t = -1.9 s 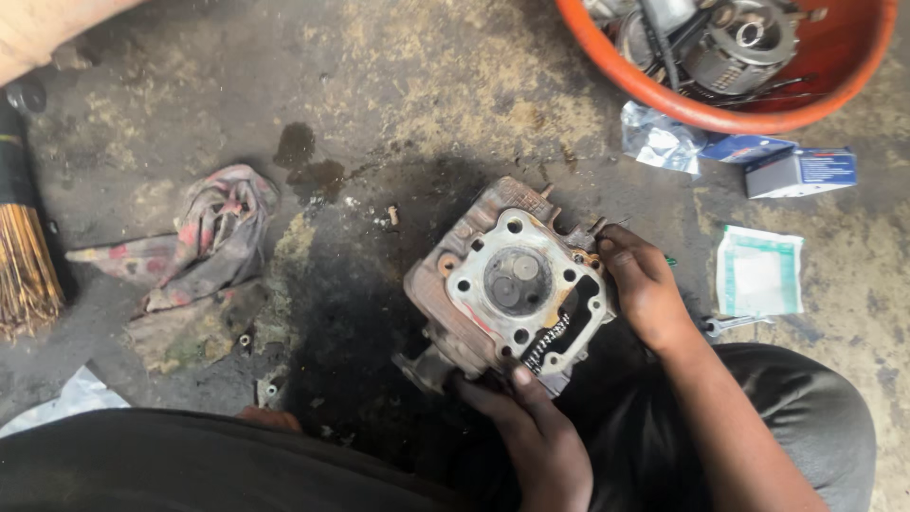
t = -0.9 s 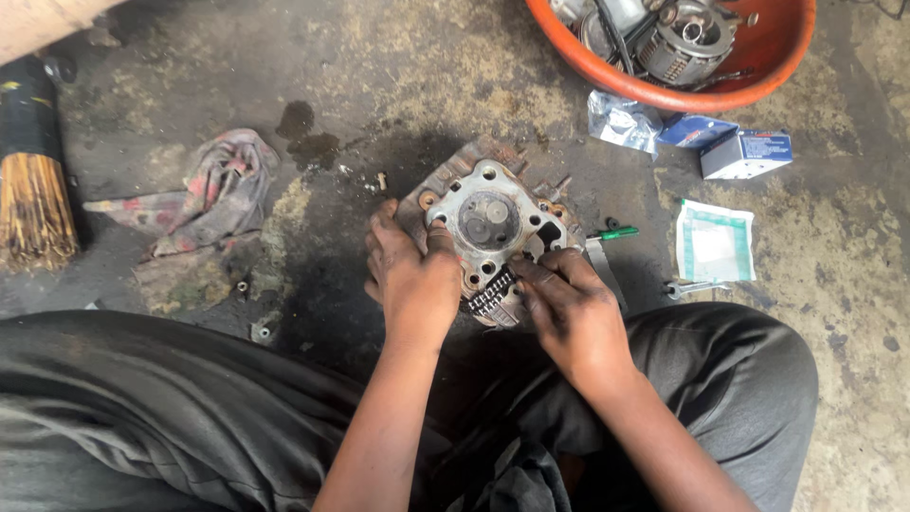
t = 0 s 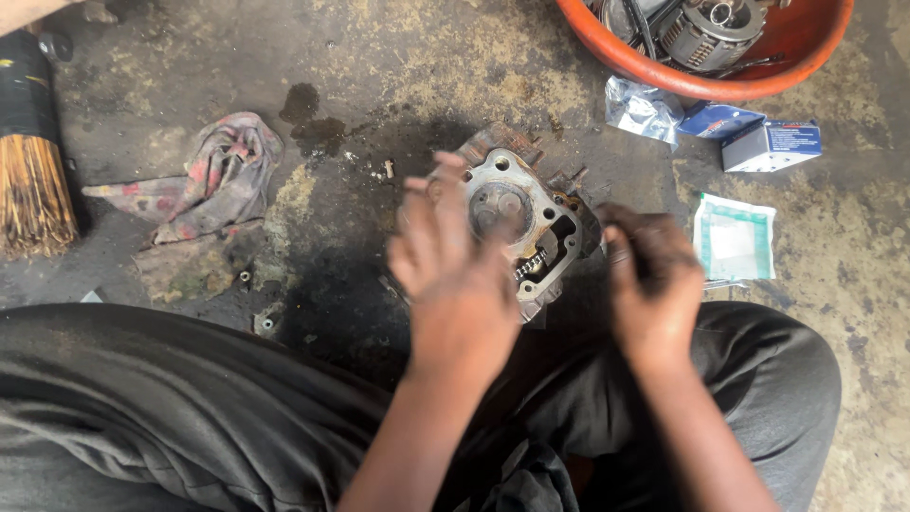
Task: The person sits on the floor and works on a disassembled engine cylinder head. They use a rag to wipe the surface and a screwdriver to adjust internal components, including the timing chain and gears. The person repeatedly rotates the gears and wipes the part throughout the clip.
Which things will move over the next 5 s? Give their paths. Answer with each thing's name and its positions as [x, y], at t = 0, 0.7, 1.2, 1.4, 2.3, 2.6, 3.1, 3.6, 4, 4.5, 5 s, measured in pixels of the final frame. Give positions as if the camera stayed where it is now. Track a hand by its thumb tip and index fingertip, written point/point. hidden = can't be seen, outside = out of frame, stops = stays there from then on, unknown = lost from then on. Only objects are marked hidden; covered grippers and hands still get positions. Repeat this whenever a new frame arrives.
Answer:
grey wiping rag: [529, 478] [529, 478] hidden hidden [473, 457] [547, 494] stops
left hand: [507, 256]/[501, 212] [557, 305]/[541, 248] [612, 392]/[599, 303] [553, 501]/[565, 457] [566, 508]/[545, 495] [507, 399]/[551, 298] [492, 166]/[446, 126] [486, 167]/[446, 123] [485, 170]/[448, 130] [484, 170]/[444, 131] [431, 111]/[432, 133]
right hand: [610, 233]/[608, 213] [658, 216]/[658, 198] [660, 219]/[657, 202] [647, 210]/[644, 195] [584, 217]/[584, 200] [577, 237]/[575, 212] [583, 277]/[570, 229] [570, 284]/[557, 236] [569, 279]/[553, 233] [578, 277]/[559, 235] [575, 284]/[561, 243]

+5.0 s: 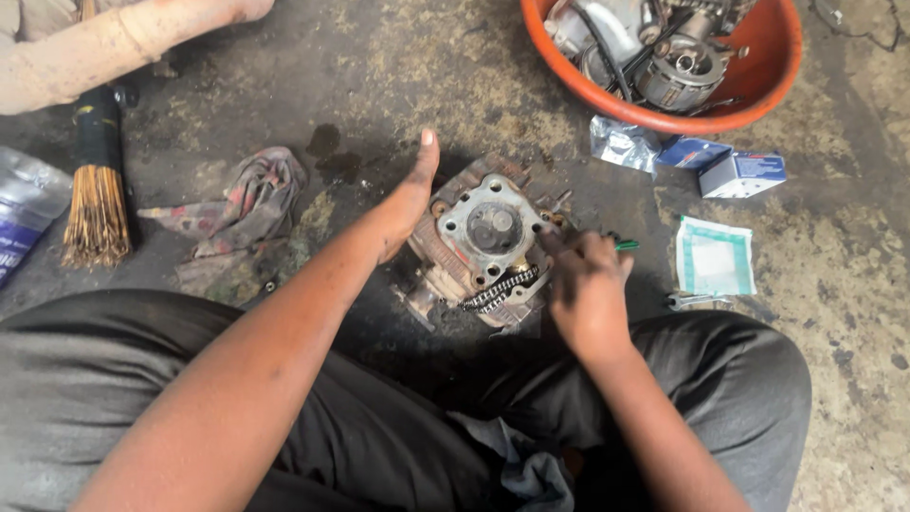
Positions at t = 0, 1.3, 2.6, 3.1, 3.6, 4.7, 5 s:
left hand: [427, 139]/[433, 162] [454, 150]/[449, 171] [468, 179]/[430, 174] [466, 180]/[434, 167] stops
right hand: [552, 280]/[537, 244] [558, 252]/[543, 216] [531, 275]/[513, 243] [518, 297]/[500, 270] [532, 278]/[514, 242] [543, 277]/[519, 237] [538, 292]/[511, 248]

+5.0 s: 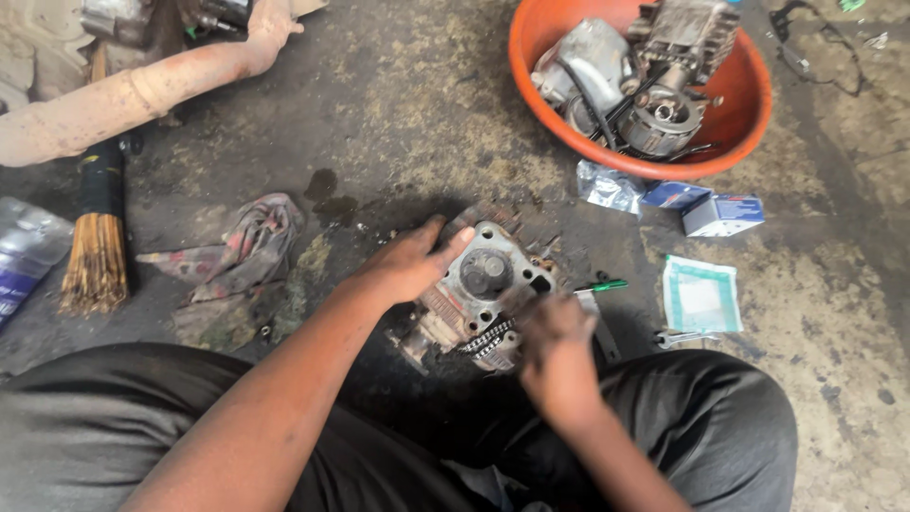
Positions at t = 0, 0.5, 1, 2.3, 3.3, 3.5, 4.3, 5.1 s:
right hand: [538, 337]/[510, 295] [539, 337]/[515, 298] [544, 336]/[526, 294] [549, 317]/[526, 276] [535, 333]/[515, 279] [538, 323]/[520, 271] [534, 351]/[521, 286] [565, 347]/[542, 313]

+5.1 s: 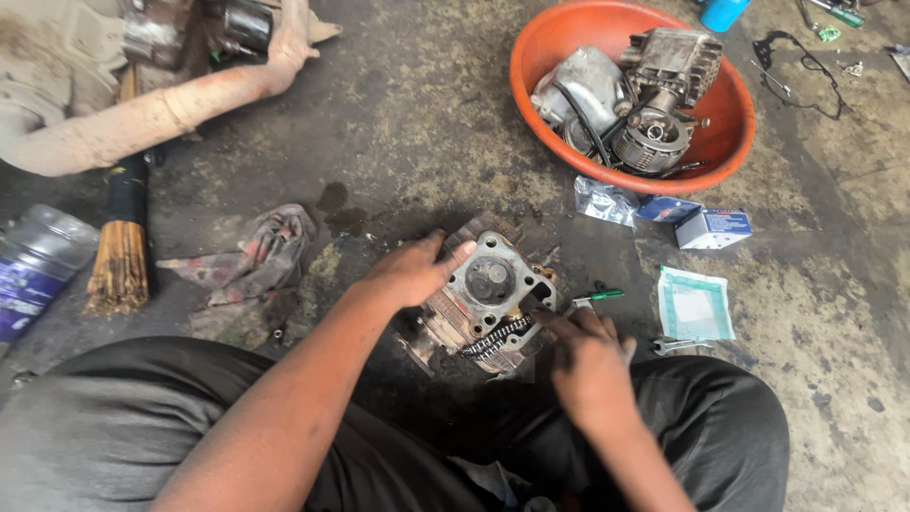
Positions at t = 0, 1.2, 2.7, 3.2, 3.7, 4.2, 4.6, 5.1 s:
grey wiping rag: [493, 486] [562, 342] [504, 345] [548, 350] hidden hidden hidden hidden
left hand: [474, 242]/[436, 231] [476, 241]/[442, 236] [448, 225]/[434, 240] [451, 225]/[427, 220] [450, 223]/[422, 226] [454, 236]/[439, 258] [459, 226]/[436, 248] [459, 227]/[436, 250]
right hand: [563, 354]/[542, 321] [576, 261]/[571, 241] [516, 362]/[496, 344] [552, 351]/[562, 331] [524, 472]/[506, 453] [453, 324]/[467, 262] [466, 318]/[469, 254] [481, 300]/[471, 257]

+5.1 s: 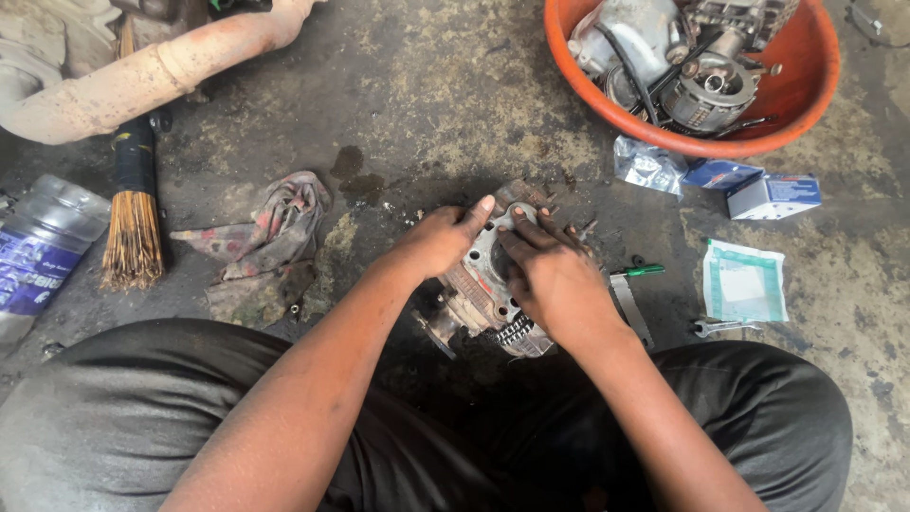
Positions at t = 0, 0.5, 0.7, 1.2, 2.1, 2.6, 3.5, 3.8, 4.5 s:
engine cylinder head: [509, 270] [513, 272] [519, 270] [533, 288] [530, 236] [518, 231] stops
flat metal scraper blade: [631, 310] [631, 310] [631, 310] [676, 269] [644, 249] hidden hidden hidden [560, 277]
left hand: [490, 198]/[463, 221] [511, 229]/[484, 224] [516, 224]/[487, 225] [488, 255]/[464, 267] [506, 255]/[479, 263] [493, 258]/[463, 274] [493, 260]/[471, 273] [497, 259]/[477, 270] [491, 261]/[474, 265]
right hand: [516, 279]/[504, 232] [646, 299]/[663, 292] [625, 309]/[645, 299] [665, 264]/[682, 255] [643, 231]/[650, 236] [577, 264]/[587, 260] [582, 254]/[605, 270] [580, 258]/[606, 275] [582, 302]/[574, 272]

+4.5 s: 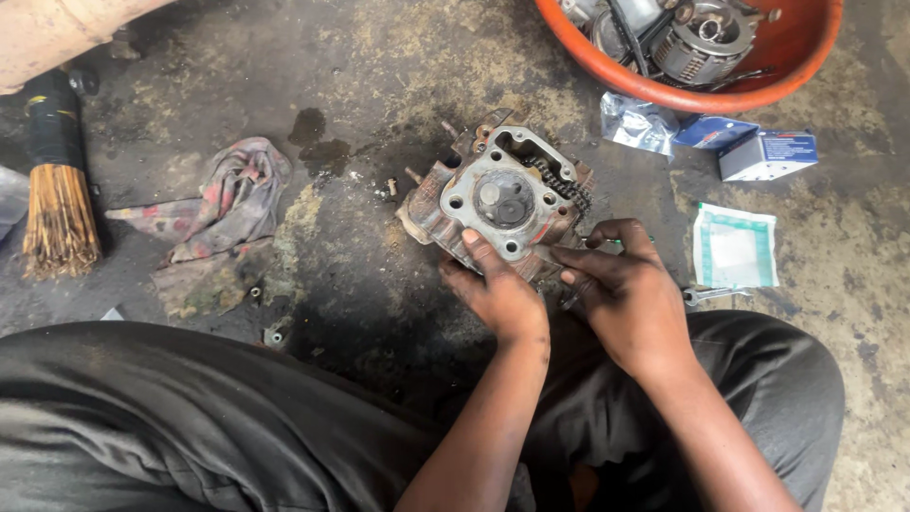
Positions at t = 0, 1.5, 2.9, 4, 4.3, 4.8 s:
flat metal scraper blade: [547, 255] [552, 234] [538, 246] [541, 246] [537, 246] [554, 234]
right hand: [568, 280]/[559, 247] [563, 256]/[562, 232] [564, 270]/[551, 242] [557, 270]/[549, 243] [557, 270]/[551, 247] [563, 251]/[560, 235]

